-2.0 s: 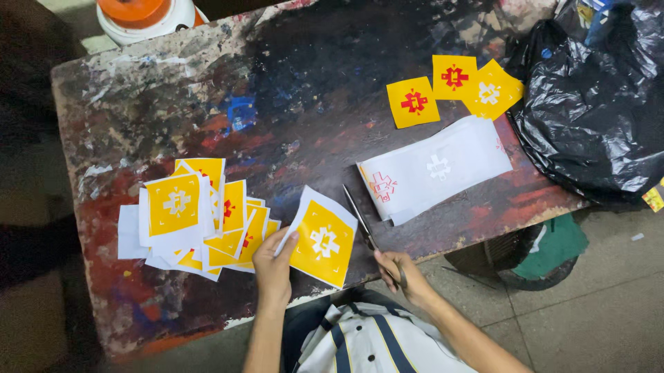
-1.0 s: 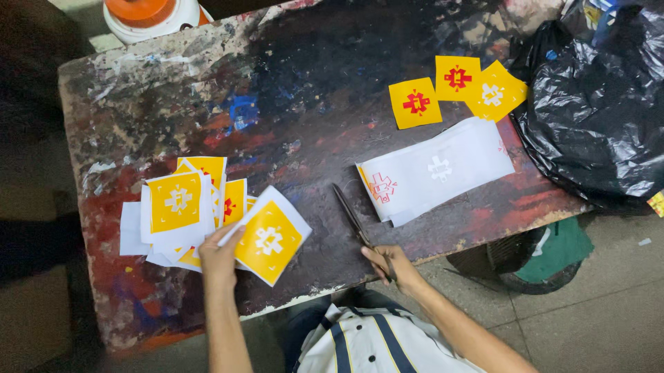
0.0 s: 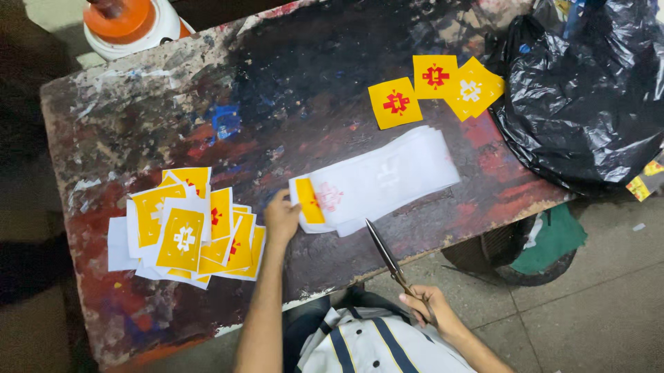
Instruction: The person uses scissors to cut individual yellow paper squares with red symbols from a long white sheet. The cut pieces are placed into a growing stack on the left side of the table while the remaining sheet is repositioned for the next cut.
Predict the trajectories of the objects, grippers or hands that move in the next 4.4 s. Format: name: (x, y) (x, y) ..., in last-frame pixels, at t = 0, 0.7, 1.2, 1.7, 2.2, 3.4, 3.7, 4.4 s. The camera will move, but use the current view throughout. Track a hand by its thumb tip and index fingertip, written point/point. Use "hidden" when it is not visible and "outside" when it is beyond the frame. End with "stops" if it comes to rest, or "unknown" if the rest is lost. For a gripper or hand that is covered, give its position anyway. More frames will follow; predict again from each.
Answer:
large metal scissors: (395, 271) (382, 286) (388, 284) (373, 279) (343, 253) (330, 228) stops
long folded white sheet with yellow squares: (376, 180) (352, 190) (448, 162) (429, 165) (422, 164) (414, 165) stops
yellow square with red symbol: hidden hidden (299, 210) (294, 207) (295, 211) (296, 213) (297, 215) (266, 219)
left hand: (300, 205)/(293, 192) (323, 180)/(309, 165) (374, 156)/(369, 139) (294, 227)/(289, 226) (293, 232)/(292, 229) (294, 234)/(292, 229) (294, 235)/(294, 230) (262, 244)/(261, 238)
right hand: (401, 296)/(413, 309) (392, 312)/(410, 322) (396, 306)/(410, 317) (385, 285)/(387, 312) (345, 264)/(352, 286) (332, 238)/(338, 262) (329, 241)/(341, 262) (332, 243)/(343, 262)

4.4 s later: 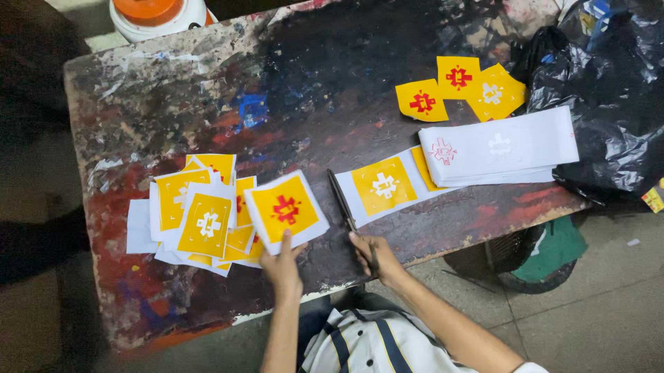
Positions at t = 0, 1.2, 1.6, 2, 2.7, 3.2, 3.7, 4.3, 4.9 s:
large metal scissors: (351, 224) (414, 265) (392, 263) (377, 240) (373, 236) (366, 213) (376, 245) (384, 267) (390, 268)
long folded white sheet with yellow squares: (462, 157) (461, 153) (423, 165) (425, 150) (425, 150) (425, 150) (425, 150) (425, 150) (454, 155)
yellow square with red symbol: (285, 209) (204, 218) (204, 218) (204, 218) (204, 218) (204, 218) hidden hidden hidden
yellow square with white symbol: (384, 185) (371, 183) (326, 200) (326, 200) (326, 199) (325, 198) (235, 215) (213, 212) (213, 212)
left hand: (283, 234)/(280, 228) (345, 195)/(337, 196) (297, 214)/(288, 210) (316, 226)/(313, 221) (315, 225)/(313, 221) (315, 226)/(312, 221) (237, 246)/(229, 238) (316, 217)/(300, 205) (368, 179)/(354, 168)
right hand: (353, 235)/(363, 254) (425, 279)/(429, 304) (402, 273)/(404, 299) (381, 250)/(387, 274) (372, 250)/(385, 269) (365, 222)/(374, 243) (378, 254)/(390, 272) (388, 279)/(405, 293) (394, 283)/(412, 296)

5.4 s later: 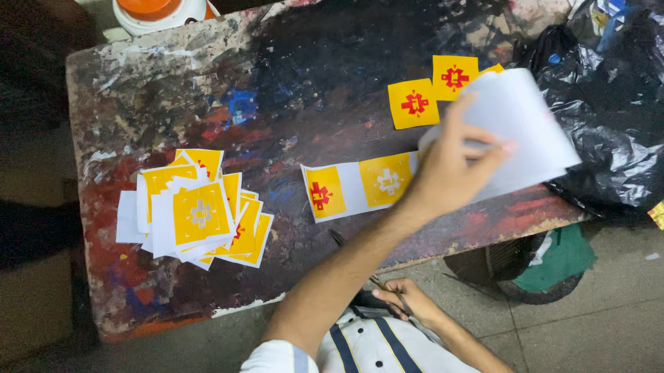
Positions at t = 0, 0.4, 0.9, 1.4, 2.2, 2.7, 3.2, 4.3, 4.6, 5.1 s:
large metal scissors: (379, 284) (385, 273) (361, 248) (357, 238) (354, 240) (347, 213) (346, 216) (400, 258) (402, 260) (400, 268)
long folded white sheet with yellow squares: (498, 140) (479, 155) (454, 160) (449, 159) (449, 159) (449, 159) (449, 159) (476, 159) (480, 158) (452, 166)
yellow square with red symbol: (322, 195) (316, 194) (312, 202) (312, 199) (311, 199) (313, 200) (309, 203) (210, 218) stops
yellow square with white symbol: (387, 181) (387, 181) (387, 181) (387, 181) (387, 181) (387, 181) (387, 181) (381, 179) (383, 178) (358, 189)
left hand: (494, 159)/(468, 109) (325, 198)/(290, 179) (309, 217)/(308, 219) (302, 212)/(305, 216) (300, 211)/(303, 212) (302, 213)/(305, 214) (300, 214)/(302, 214) (361, 196)/(335, 184) (361, 193)/(336, 174) (331, 197)/(320, 192)
right hand: (376, 292)/(393, 304) (391, 287)/(402, 306) (364, 260)/(370, 282) (359, 248)/(366, 271) (352, 250)/(361, 270) (346, 222)/(352, 245) (344, 229)/(354, 247) (404, 269)/(408, 290) (407, 273)/(411, 294) (406, 281)/(413, 302)

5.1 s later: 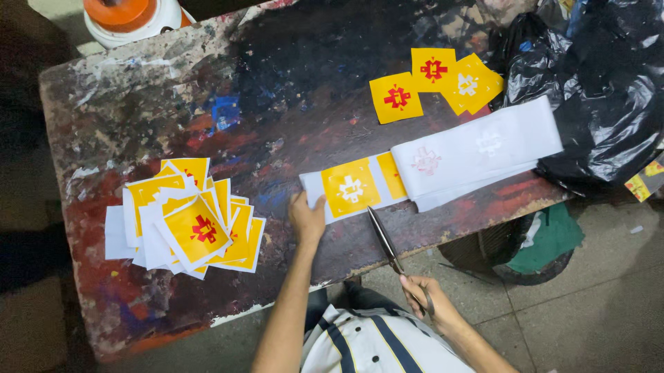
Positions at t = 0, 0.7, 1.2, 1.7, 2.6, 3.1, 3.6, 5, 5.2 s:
large metal scissors: (396, 265) (395, 271) (369, 250) (363, 246) (360, 244) (359, 245) (352, 225) stops
long folded white sheet with yellow squares: (441, 164) (394, 170) stops
yellow square with white symbol: (351, 189) (328, 202) (315, 207) stops
left hand: (324, 198)/(312, 193) (335, 226)/(339, 226) (324, 228)/(324, 228) stops
right hand: (403, 278)/(411, 298) (405, 282)/(412, 308) (372, 261)/(379, 284) (367, 258)/(374, 281) (360, 257)/(373, 277) (360, 260)/(372, 277) (350, 236)/(361, 257) stops

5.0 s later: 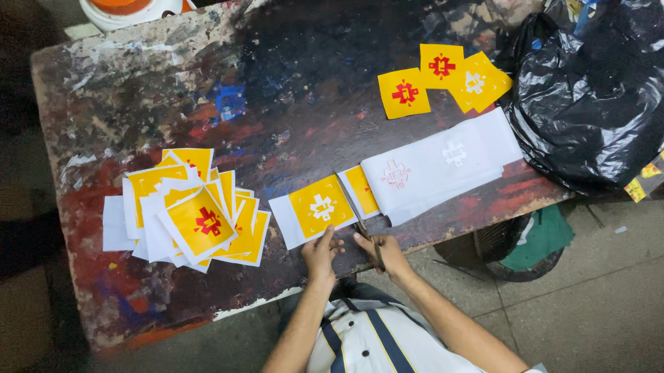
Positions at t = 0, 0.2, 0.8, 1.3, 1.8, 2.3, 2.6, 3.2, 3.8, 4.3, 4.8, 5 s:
large metal scissors: (360, 223) (360, 224) (361, 226) (359, 228) (367, 235) (386, 257) (387, 259) (410, 252) (391, 272) (384, 282) (397, 273) (390, 273)
long folded white sheet with yellow squares: (434, 168) (434, 168) (434, 168) (434, 168) (434, 168) (434, 168) (434, 168) (456, 174) (384, 198) (444, 163) (495, 165) (495, 165)
yellow square with white symbol: (322, 207) (321, 207) (321, 208) (321, 209) (318, 210) (259, 215) (204, 216) stops
yellow square with red symbol: hidden hidden hidden hidden hidden (363, 190) (363, 190) (367, 191) (292, 206) (314, 210) stops
left hand: (330, 230)/(331, 228) (331, 230)/(331, 228) (332, 230)/(332, 229) (330, 230)/(331, 229) (327, 231)/(328, 231) (259, 241)/(254, 231) (212, 234)/(216, 235) (364, 205)/(345, 194) (316, 217)/(286, 202) (445, 147)/(405, 105) (360, 206)/(351, 186) (339, 238)/(324, 207)
right hand: (358, 236)/(373, 255) (358, 237)/(373, 255) (357, 239)/(369, 257) (356, 240)/(369, 257) (371, 248)/(380, 269) (396, 267)/(402, 291) (395, 269)/(403, 293) (416, 268)/(421, 289) (401, 292)/(412, 306) (396, 301)/(413, 311) (405, 289)/(416, 305) (401, 283)/(409, 305)

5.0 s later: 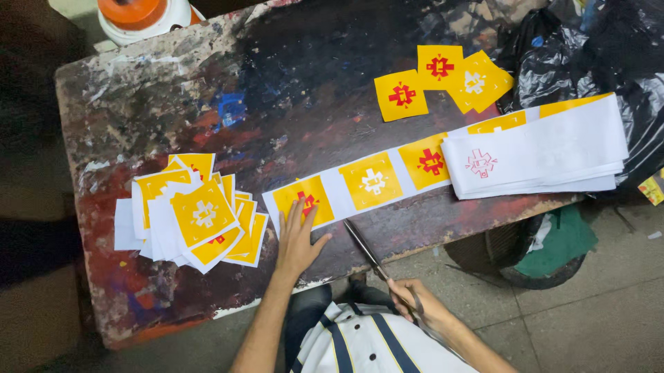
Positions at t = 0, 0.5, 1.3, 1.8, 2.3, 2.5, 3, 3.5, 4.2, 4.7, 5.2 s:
large metal scissors: (380, 271) (353, 251) (346, 240) (338, 213) (346, 226) (365, 244) (397, 250) (396, 262) (370, 252) (359, 234) (357, 235)
long folded white sheet with yellow squares: (462, 164) (462, 164) (462, 164) (462, 164) (462, 164) (462, 164) (462, 164) (471, 162) (424, 174) stops
yellow square with red symbol: (304, 203) (305, 204) (301, 201) (302, 202) (274, 189) (141, 192) (205, 201) stops
left hand: (330, 235)/(314, 205) (329, 230)/(309, 201) (320, 223)/(317, 204) (320, 225)/(318, 206) (270, 219)/(265, 204) (174, 224)/(168, 208) (308, 207)/(289, 191) (332, 201)/(326, 198) (320, 221)/(323, 218) stops
right hand: (391, 283)/(398, 304) (359, 260)/(364, 284) (346, 249)/(355, 270) (340, 225)/(349, 248) (350, 238)/(359, 258) (372, 256)/(382, 277) (403, 262)/(409, 282) (401, 273)/(410, 295) (375, 263)/(380, 285) (362, 245)/(369, 269) (355, 247)/(366, 267)

